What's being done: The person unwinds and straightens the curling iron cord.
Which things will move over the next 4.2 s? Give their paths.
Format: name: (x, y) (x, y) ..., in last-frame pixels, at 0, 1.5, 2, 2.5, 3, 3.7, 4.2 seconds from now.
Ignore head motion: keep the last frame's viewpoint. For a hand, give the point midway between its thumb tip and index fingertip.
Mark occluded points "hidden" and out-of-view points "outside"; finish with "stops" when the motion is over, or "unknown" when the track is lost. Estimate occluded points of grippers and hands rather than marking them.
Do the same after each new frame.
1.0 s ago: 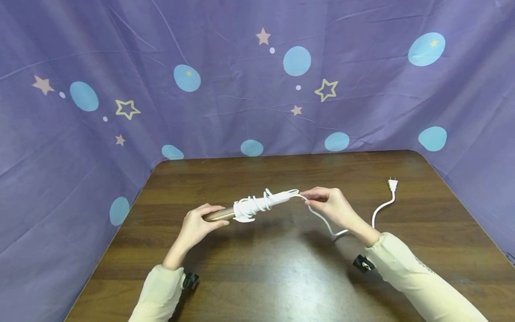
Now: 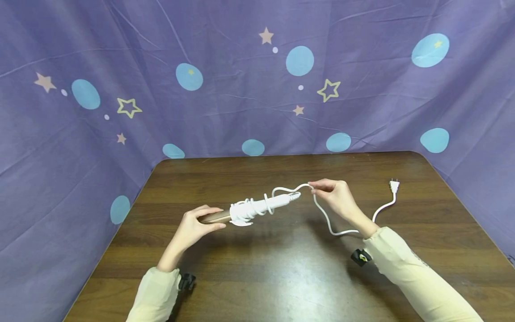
white and gold curling iron with cord: (247, 210) (243, 199) (245, 205) (247, 212) (245, 214) (236, 212) (232, 208)
left hand: (217, 218) (214, 211) (216, 215) (218, 220) (215, 221) (206, 220) (202, 217)
right hand: (305, 188) (309, 201) (311, 187) (316, 176) (320, 173) (327, 175) (327, 180)

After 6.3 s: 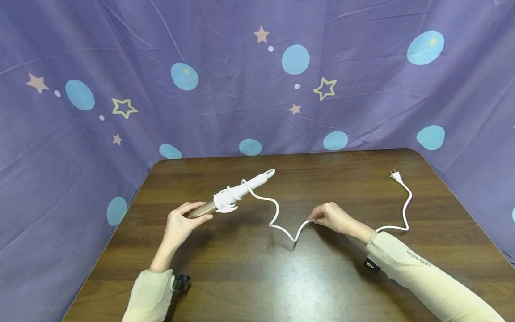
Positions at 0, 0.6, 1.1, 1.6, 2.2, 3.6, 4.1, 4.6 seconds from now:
white and gold curling iron with cord: (229, 196) (232, 197) (232, 197) (235, 198) (237, 204) (228, 205) (223, 198) (222, 196)
right hand: (306, 221) (298, 206) (281, 205) (275, 206) (276, 202) (286, 192) (285, 199) (284, 204)

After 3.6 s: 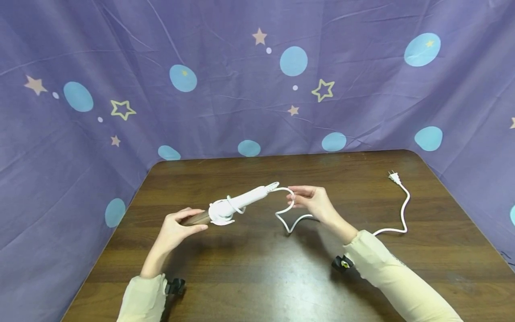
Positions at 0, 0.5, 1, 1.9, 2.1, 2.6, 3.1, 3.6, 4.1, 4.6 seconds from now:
white and gold curling iron with cord: (227, 207) (221, 199) (221, 197) (227, 210) (228, 213) (226, 213) (220, 206) (214, 199) (210, 194) (211, 193)
left hand: (198, 219) (194, 212) (192, 211) (197, 220) (198, 222) (195, 223) (191, 218) (186, 214) stops
right hand: (284, 193) (283, 200) (283, 205) (289, 189) (291, 186) (294, 182) (296, 186) (297, 195) (298, 208) (293, 224)

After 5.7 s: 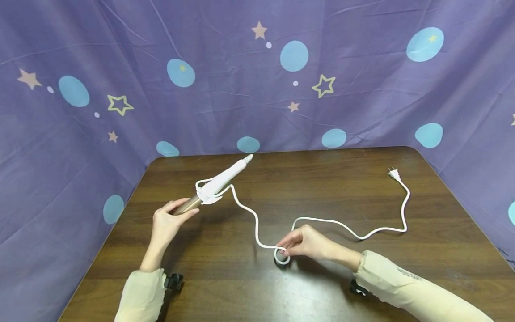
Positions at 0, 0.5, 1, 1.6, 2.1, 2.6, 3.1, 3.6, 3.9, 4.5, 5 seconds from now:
white and gold curling iron with cord: (212, 188) (211, 187) (211, 188) (213, 191) (214, 191) (215, 193) (217, 195) (217, 196) (217, 196) (217, 199) (218, 204)
right hand: (275, 251) (275, 248) (285, 238) (288, 239) (282, 234) (259, 231) (234, 230) (221, 230) (218, 232) (225, 221) (237, 201)

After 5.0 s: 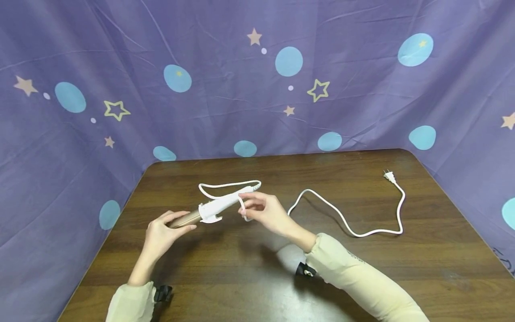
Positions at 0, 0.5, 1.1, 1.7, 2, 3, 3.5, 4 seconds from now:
white and gold curling iron with cord: (215, 207) (212, 218) (195, 219) (180, 210) (179, 208) (179, 206) (180, 206) (182, 211)
left hand: (186, 220) (182, 228) (164, 234) (152, 228) (152, 227) (152, 223) (150, 223) (151, 228)
right hand: (234, 204) (250, 186) (258, 179) (252, 195) (248, 209) (246, 236) (249, 241) (248, 248)

